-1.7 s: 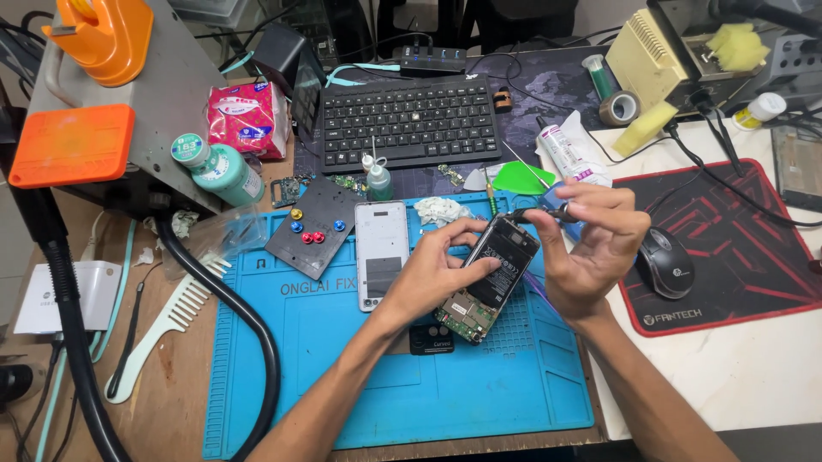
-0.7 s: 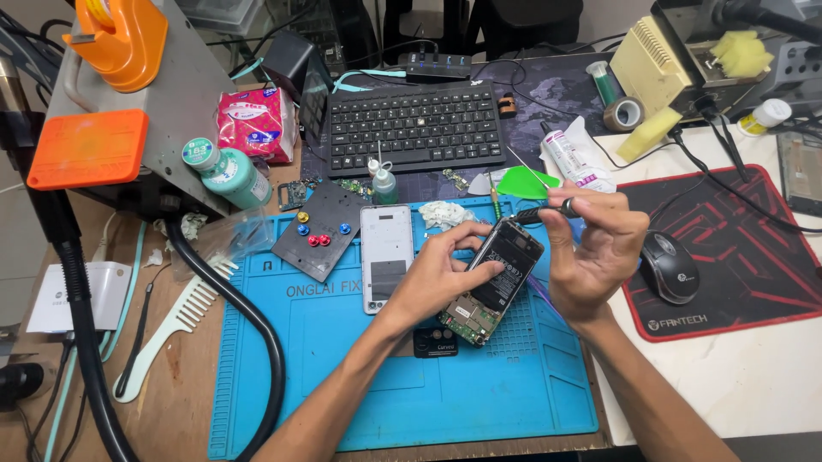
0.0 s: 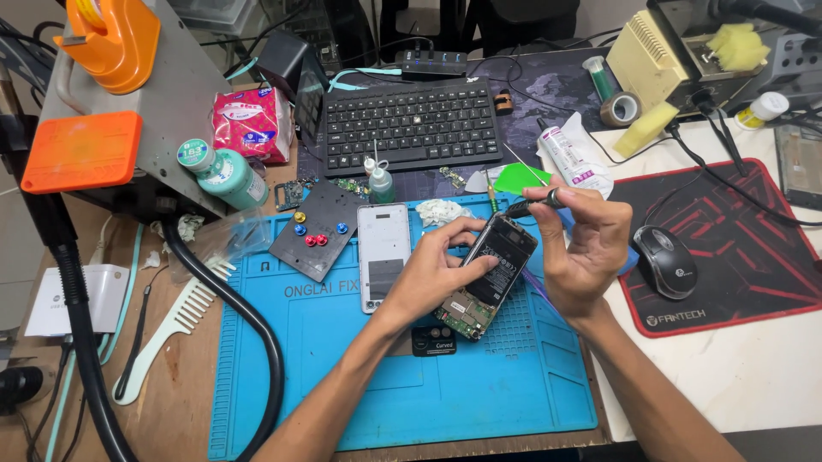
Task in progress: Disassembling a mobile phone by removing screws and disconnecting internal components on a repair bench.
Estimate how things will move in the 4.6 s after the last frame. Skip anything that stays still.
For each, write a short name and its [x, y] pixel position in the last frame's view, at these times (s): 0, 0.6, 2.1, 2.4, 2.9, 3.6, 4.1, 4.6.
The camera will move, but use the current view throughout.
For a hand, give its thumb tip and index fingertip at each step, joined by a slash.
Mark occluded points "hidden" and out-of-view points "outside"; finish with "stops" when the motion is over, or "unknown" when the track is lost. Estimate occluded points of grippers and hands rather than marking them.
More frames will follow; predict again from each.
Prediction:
opened smartphone with exposed battery and circuit board: [488, 276] [479, 263] [461, 234] [459, 235] [448, 250] [440, 257] [454, 225] [377, 250]
black precision screwdriver: [533, 204] [550, 212] [514, 229] [513, 230] [497, 239] [488, 244] [508, 235] [489, 263]
left hand: [483, 260]/[486, 224] [481, 246]/[479, 213] [459, 217]/[446, 185] [457, 217]/[444, 187] [379, 201]/[398, 201] [393, 241]/[395, 242] [431, 261]/[421, 245] [359, 208]/[363, 212]
right hand: [535, 205]/[561, 197] [562, 202]/[589, 193] [476, 227]/[475, 222] [476, 228]/[475, 226] [464, 240]/[461, 237] [457, 245]/[455, 244] [474, 222]/[474, 213] [461, 252]/[450, 238]

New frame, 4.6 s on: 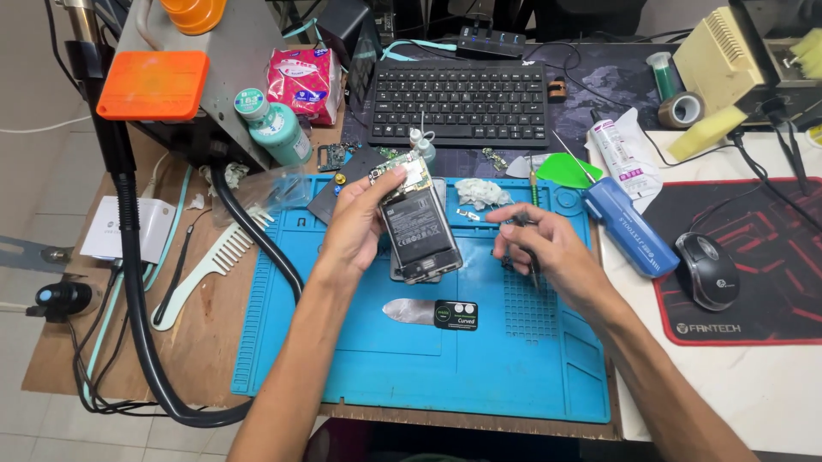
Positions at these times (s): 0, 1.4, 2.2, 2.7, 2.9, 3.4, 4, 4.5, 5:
opened smartphone with exposed battery and circuit board: [415, 218] [500, 206] [506, 202] [483, 203] [488, 209] stops
black precision screwdriver: [528, 244] [558, 218] [564, 213] [578, 213] [582, 194] [573, 196] [560, 199] [552, 202] [546, 210]
left hand: [404, 174]/[406, 180] [433, 207]/[433, 205] [495, 194]/[501, 197] [475, 188]/[481, 191] [480, 191]/[486, 198] [482, 195]/[489, 206] [481, 195]/[486, 205] [483, 196]/[488, 207] [487, 199]/[491, 210]
right hand: [501, 229]/[490, 215] [523, 207]/[521, 198] [529, 202]/[526, 195] [569, 175]/[544, 178] [589, 170]/[554, 183] [551, 201]/[569, 184] [542, 204]/[557, 188] [536, 207]/[549, 193] [531, 214]/[554, 202]

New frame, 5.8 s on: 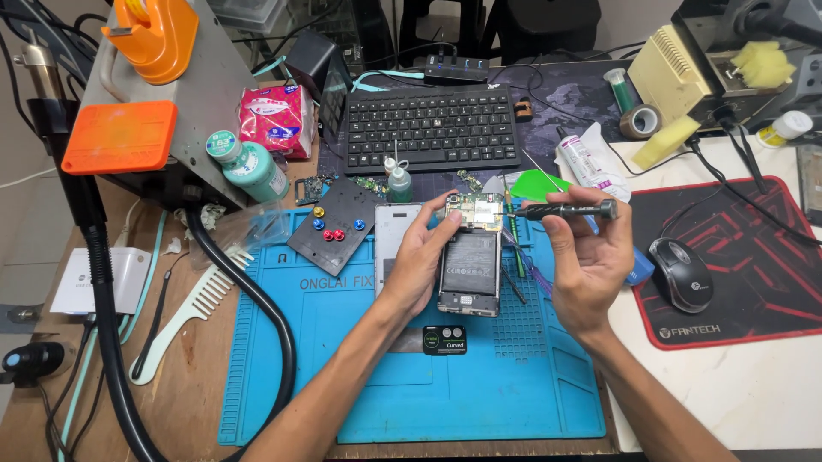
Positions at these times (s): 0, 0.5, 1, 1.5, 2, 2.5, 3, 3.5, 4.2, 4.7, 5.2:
opened smartphone with exposed battery and circuit board: [471, 254] [464, 267] [467, 271] [467, 273] [468, 273] [468, 273] [468, 273] [458, 260] [473, 259] [515, 253] [545, 234]
black precision screwdriver: [563, 209] [556, 211] [534, 219] [531, 229] [529, 232] [533, 229] [533, 232] [561, 223] [524, 237] [566, 220] [597, 205]
left hand: [457, 216]/[459, 192] [464, 221]/[459, 219] [465, 224]/[460, 223] [465, 224]/[458, 225] [468, 222]/[460, 225] [465, 220]/[457, 226] [463, 220]/[456, 228] [455, 209]/[447, 219] [461, 208]/[452, 220] [480, 207]/[487, 221] [455, 231]/[454, 232]
right hand: [553, 213]/[577, 189] [550, 220]/[619, 193] [524, 233]/[564, 212] [516, 241]/[562, 223] [534, 231]/[556, 231] [545, 227]/[566, 223] [540, 230]/[569, 226] [569, 208]/[581, 188] [492, 232]/[489, 240] [525, 203]/[529, 227] [565, 182]/[563, 210]

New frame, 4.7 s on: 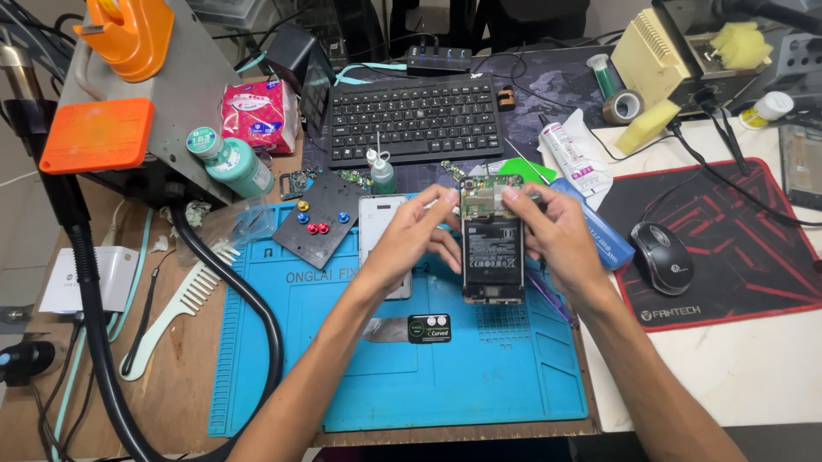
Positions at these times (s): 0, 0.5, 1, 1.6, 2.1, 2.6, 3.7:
opened smartphone with exposed battery and circuit board: [492, 240] [521, 220] [521, 223] [505, 234] [492, 243] stops
black precision screwdriver: [541, 205] [571, 190] hidden hidden [531, 202] stops
left hand: [456, 195]/[464, 209] [436, 221]/[436, 221] [413, 237]/[434, 203] [440, 194]/[451, 179] [442, 198]/[444, 189] [458, 210]/[465, 202] [455, 208]/[470, 197]
right hand: [500, 189]/[505, 213] [539, 167]/[538, 196] [538, 170]/[536, 199] [518, 180]/[518, 208] [500, 188]/[503, 217] [487, 199]/[496, 228] [499, 195]/[508, 221]

